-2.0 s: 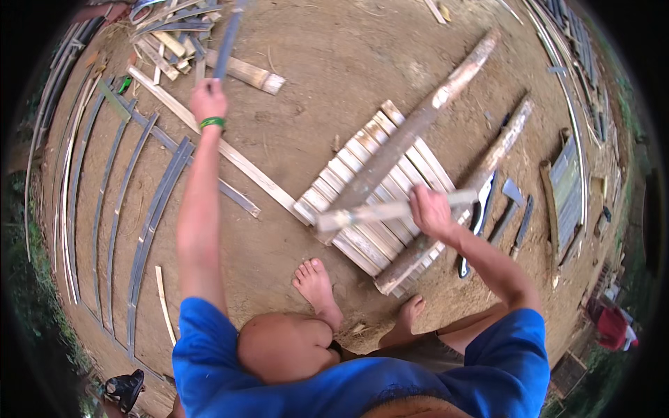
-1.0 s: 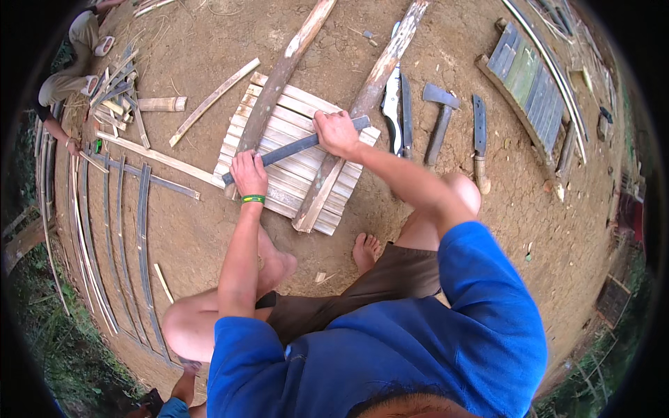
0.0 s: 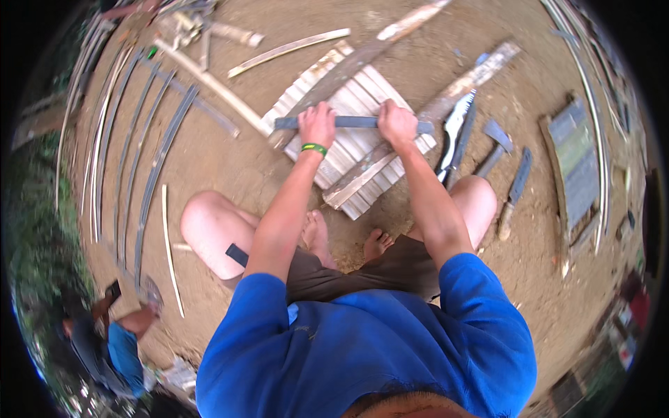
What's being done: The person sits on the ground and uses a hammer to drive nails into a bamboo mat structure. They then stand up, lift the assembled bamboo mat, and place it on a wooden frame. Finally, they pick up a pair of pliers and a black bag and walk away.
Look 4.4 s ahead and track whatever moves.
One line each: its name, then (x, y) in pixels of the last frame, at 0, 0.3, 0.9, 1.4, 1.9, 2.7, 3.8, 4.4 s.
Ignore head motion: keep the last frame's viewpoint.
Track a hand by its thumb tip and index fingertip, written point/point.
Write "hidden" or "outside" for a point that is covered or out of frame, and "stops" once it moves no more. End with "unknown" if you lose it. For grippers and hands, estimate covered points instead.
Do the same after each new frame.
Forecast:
dark bamboo strip: (354, 122) (352, 123) (353, 123) (351, 125) (353, 123) (355, 140) (354, 138) (280, 73)
dark bamboo strip: hidden hidden hidden hidden hidden (210, 7) (215, 3) (181, 69)
left hand: (331, 112)/(328, 111) (330, 113)/(327, 111) (329, 114)/(326, 111) (330, 116)/(328, 114) (240, 60)/(242, 61) (218, 24)/(207, 16) (225, 28)/(224, 25) (165, 123)/(165, 125)
right hand: (381, 106)/(386, 111) (379, 106)/(384, 110) (377, 103)/(383, 107) (378, 103)/(384, 108) (386, 101)/(392, 106) (389, 112)/(393, 116) (388, 111)/(392, 115) (312, 40)/(317, 37)

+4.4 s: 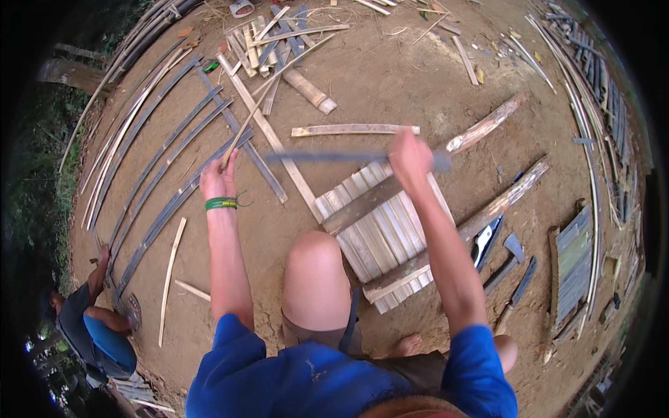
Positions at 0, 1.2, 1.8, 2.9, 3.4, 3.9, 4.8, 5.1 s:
dark bamboo strip: (358, 158) (404, 228) (403, 223) (407, 222) (407, 221) (401, 220) (408, 221) (408, 222)
dark bamboo strip: (256, 107) (405, 231) (403, 227) (407, 225) (408, 225) (401, 224) (408, 225) (409, 226)
left hand: (219, 157)/(219, 160) (398, 214)/(392, 204) (397, 213)/(387, 212) (403, 210)/(390, 209) (404, 210)/(392, 210) (444, 214)/(434, 211) (461, 229)/(465, 223) (463, 231)/(461, 224)
right hand: (400, 137)/(403, 134) (414, 217)/(419, 217) (414, 211)/(418, 213) (437, 208)/(438, 210) (437, 209)/(438, 213) (444, 206)/(443, 205) (469, 235)/(472, 230) (471, 235)/(472, 232)

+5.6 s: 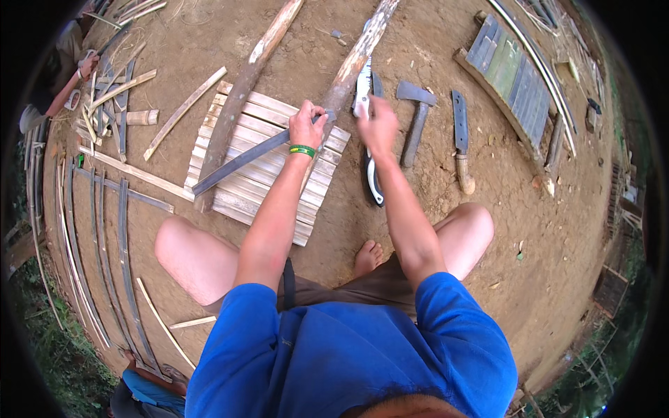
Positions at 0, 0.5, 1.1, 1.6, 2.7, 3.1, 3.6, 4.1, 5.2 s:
hatchet: (416, 119) (426, 108) (360, 122) (350, 119) (349, 128) (343, 118) (350, 106) (346, 104) (343, 107)
left hand: (326, 115)/(315, 113) (325, 115)/(313, 115) (328, 116)/(320, 113) (328, 115)/(323, 111) (305, 114)/(298, 120) stops
right hand: (362, 104)/(370, 99) (420, 124)/(431, 119) (363, 150)/(376, 137) (351, 146)/(364, 130) (351, 146)/(361, 131) (352, 142)/(362, 128) (361, 134)/(373, 125) (353, 130)/(365, 120) (350, 132)/(362, 124)

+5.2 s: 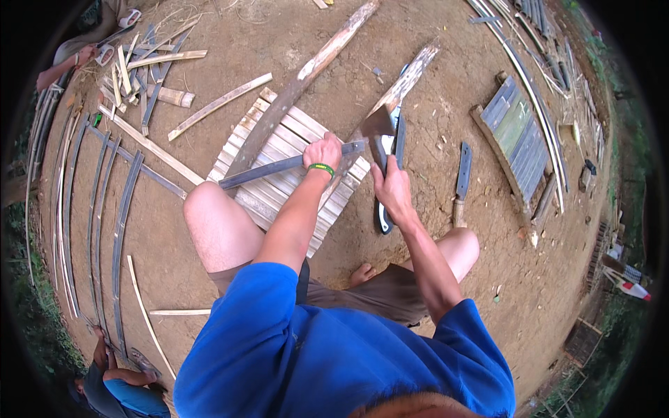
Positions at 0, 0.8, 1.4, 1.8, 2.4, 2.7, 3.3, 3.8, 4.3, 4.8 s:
hatchet: (378, 143) (380, 154) (292, 154) (259, 161) (256, 165) (257, 165) (250, 169) (253, 174) (249, 179) (242, 182)
left hand: (334, 139)/(327, 145) (341, 135)/(332, 140) (211, 168)/(213, 167) (225, 174)/(228, 171) (229, 176)/(230, 172) (228, 176)/(229, 173) (232, 179)/(231, 174) (234, 182)/(233, 176) stops
right hand: (377, 165)/(388, 160) (373, 175)/(384, 174) (283, 176)/(290, 172) (257, 184)/(266, 174) (257, 188)/(264, 177) (258, 189)/(265, 175) (255, 190)/(260, 174) (263, 195)/(271, 180) (255, 197)/(264, 181) (249, 199)/(256, 184)

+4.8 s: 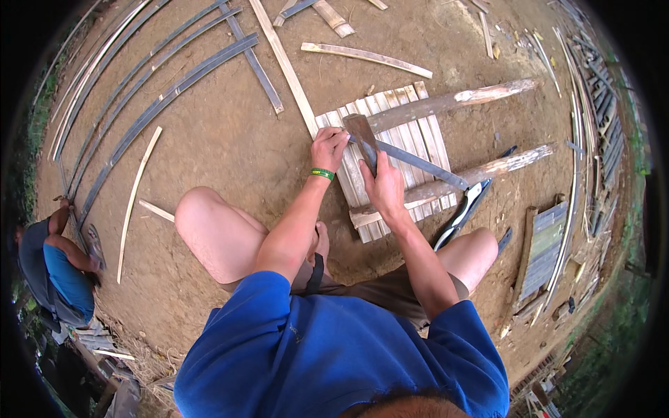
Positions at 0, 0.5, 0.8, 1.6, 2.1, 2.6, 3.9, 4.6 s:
dark bamboo strip: (410, 160) (410, 160) (411, 161) (422, 172) (424, 176) (523, 224) stops
bamboo slat mat with two log rails: (391, 160) (391, 160) (391, 160) (391, 160) (391, 160) (391, 160) (428, 176) (406, 157)
hatchet: (365, 143) (362, 148) (361, 147) (406, 158) (418, 165) (489, 205) (495, 204) (478, 190)
left hand: (346, 138)/(346, 135) (346, 139)/(346, 136) (346, 140)/(345, 137) (347, 134)/(347, 127) (354, 131)/(351, 120) (356, 108)/(356, 104) (385, 175)/(381, 174) (387, 137)/(386, 131)
right hand: (362, 163)/(376, 155) (362, 167)/(374, 161) (363, 166)/(374, 163) (399, 181)/(410, 175) (408, 185)/(415, 184) (477, 206)/(476, 213) (487, 196)/(487, 197) (468, 185)/(469, 187)

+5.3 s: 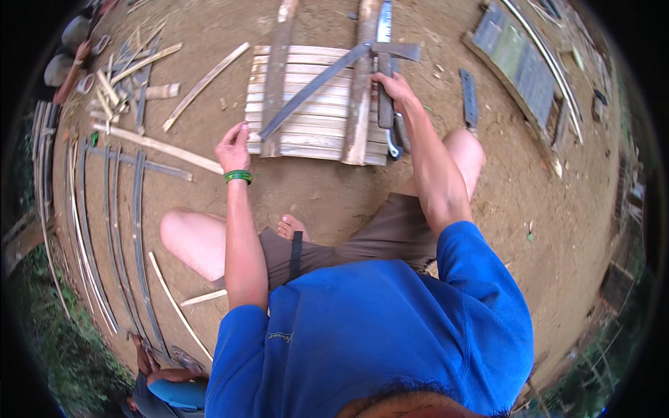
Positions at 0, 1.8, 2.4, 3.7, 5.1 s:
dark bamboo strip: (314, 85) (278, 103) (276, 104) (262, 110) (263, 110)
hatchet: (386, 69) (359, 64) (361, 63) (297, 128) (297, 139)
left hand: (245, 126)/(244, 122) (257, 135)/(258, 132) (263, 141)/(263, 136) (271, 143)/(268, 139) (272, 144)/(269, 138)
right hand: (374, 76)/(374, 78) (348, 75)/(356, 71) (349, 75)/(358, 72) (306, 147)/(314, 133) (303, 158)/(310, 146)

